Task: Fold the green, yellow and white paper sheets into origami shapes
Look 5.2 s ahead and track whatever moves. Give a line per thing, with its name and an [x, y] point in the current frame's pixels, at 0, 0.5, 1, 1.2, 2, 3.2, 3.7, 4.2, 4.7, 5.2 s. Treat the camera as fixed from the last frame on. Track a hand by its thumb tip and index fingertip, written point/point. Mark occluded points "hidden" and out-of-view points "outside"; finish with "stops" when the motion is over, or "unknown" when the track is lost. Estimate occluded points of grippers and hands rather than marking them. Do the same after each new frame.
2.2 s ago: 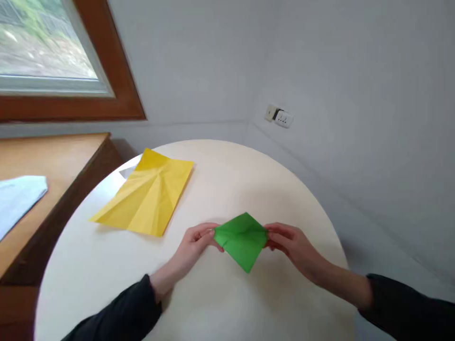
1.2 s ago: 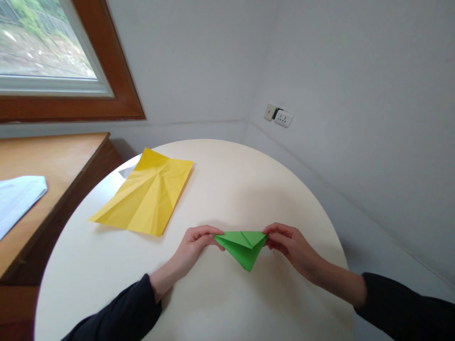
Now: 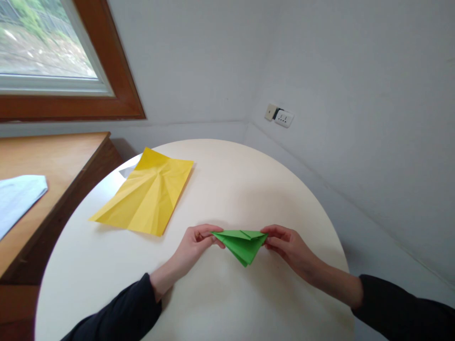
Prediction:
green origami paper: [242, 243] [243, 240] [241, 230] [240, 222] [253, 221] [255, 226] [249, 222] stops
left hand: [219, 236]/[224, 232] [220, 233]/[224, 231] [221, 231]/[224, 230] [224, 230]/[224, 236] [246, 232]/[256, 213] [238, 239]/[242, 210] [233, 234]/[237, 210] [232, 233]/[237, 210] [239, 235]/[239, 207] [260, 243]/[238, 203]
right hand: [263, 239]/[261, 234] [262, 236]/[258, 233] [262, 234]/[257, 231] [264, 232]/[259, 230] [275, 231]/[273, 233] [272, 235]/[266, 226] [273, 228]/[267, 221] [272, 231]/[265, 225] [270, 235]/[266, 230] [266, 243]/[259, 231]

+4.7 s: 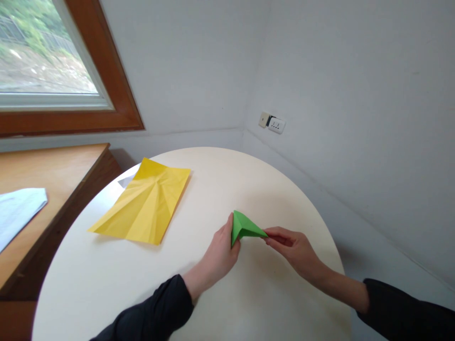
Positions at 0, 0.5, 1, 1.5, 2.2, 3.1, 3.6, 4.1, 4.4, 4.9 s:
green origami paper: [245, 227] [243, 227] [239, 230] [240, 232] [244, 238] [251, 240] [253, 240] [254, 242] stops
left hand: [235, 241]/[235, 213] [255, 248]/[233, 209] [237, 232]/[238, 220] [238, 235]/[230, 215] [241, 232]/[232, 216] [240, 235]/[243, 221] [253, 247]/[252, 232] [254, 246]/[253, 237] [254, 244]/[253, 238] [251, 238]/[250, 245]
right hand: [263, 239]/[260, 234] [259, 247]/[254, 235] [257, 261]/[246, 240] [258, 259]/[247, 235] [257, 256]/[249, 238] [266, 247]/[256, 239] [265, 248]/[255, 237] [265, 247]/[256, 238] [263, 245]/[259, 241] [264, 242]/[271, 250]

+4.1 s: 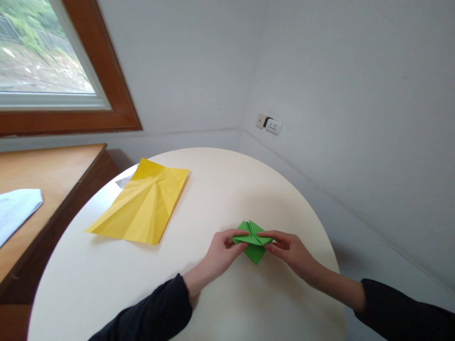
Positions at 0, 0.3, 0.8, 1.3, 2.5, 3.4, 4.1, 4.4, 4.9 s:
left hand: [253, 244]/[251, 236] [253, 242]/[251, 237] [250, 236]/[249, 244] [246, 233]/[240, 247] [239, 226]/[236, 236] [240, 234]/[244, 233] [243, 231]/[239, 232] [245, 234]/[243, 231] [246, 235]/[245, 239]
right hand: [263, 245]/[254, 237] [262, 243]/[257, 240] [263, 241]/[270, 248] [263, 241]/[272, 251] [259, 244]/[259, 245] [263, 242]/[259, 235] [262, 241]/[261, 243] [264, 239]/[260, 231] [263, 240]/[261, 239]

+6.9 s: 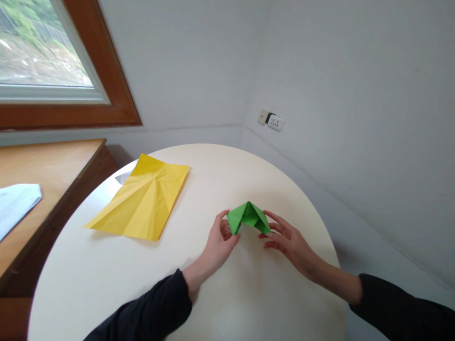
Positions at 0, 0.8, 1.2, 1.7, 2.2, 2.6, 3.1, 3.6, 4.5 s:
left hand: [243, 234]/[232, 212] [230, 224]/[231, 213] [226, 219]/[229, 212] stops
right hand: [266, 230]/[261, 211] [275, 218]/[267, 213] [275, 218]/[271, 215] [276, 219]/[274, 215] [277, 227]/[269, 223] [278, 234]/[273, 231] [282, 234]/[278, 235] [285, 235]/[281, 238] [287, 236]/[283, 239]

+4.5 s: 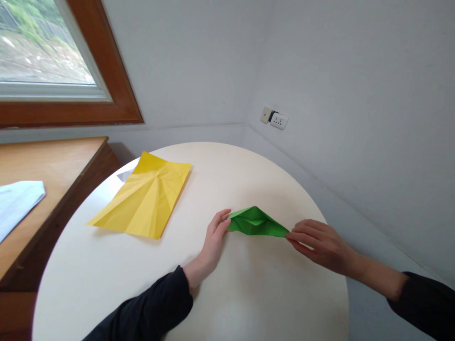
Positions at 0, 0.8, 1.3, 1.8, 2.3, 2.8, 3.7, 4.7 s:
green origami paper: [256, 223] [257, 220] [262, 220] [265, 214] [259, 219] [254, 222] [256, 221] [261, 199]
left hand: [228, 218]/[231, 211] [233, 222]/[234, 213] [232, 222]/[233, 214] [232, 223]/[233, 214] [239, 234]/[247, 231] [247, 257]/[255, 243] [247, 257]/[256, 239] [244, 253]/[256, 236]
right hand: [292, 237]/[287, 240] [293, 236]/[286, 238] [292, 233]/[286, 234] [291, 225]/[288, 227] [286, 229]/[282, 231] [279, 234]/[275, 237] [283, 232]/[278, 235] [287, 207]/[284, 195]

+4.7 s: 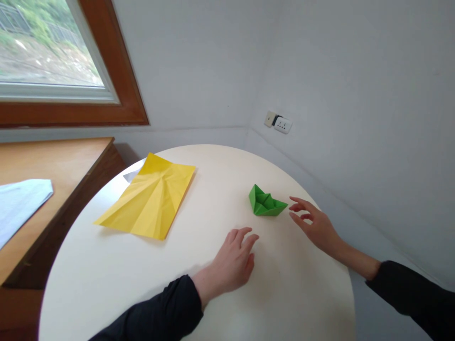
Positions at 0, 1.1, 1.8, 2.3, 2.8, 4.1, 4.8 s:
green origami paper: [266, 203] [266, 204] [263, 192] stops
creased yellow paper sheet: [151, 198] [151, 198] [150, 196] [168, 199] [188, 234] [201, 255] [201, 254]
left hand: [249, 256]/[261, 240] [156, 246]/[176, 221] [147, 230]/[156, 214] [158, 230]/[176, 214] [172, 281]/[194, 261] [218, 251]/[222, 226] [218, 257]/[219, 229]
right hand: [292, 212]/[290, 199] [285, 219]/[272, 204] [271, 225]/[260, 216] [277, 225]/[265, 211] [283, 237]/[268, 221] [296, 247]/[274, 228] [292, 245]/[270, 228]

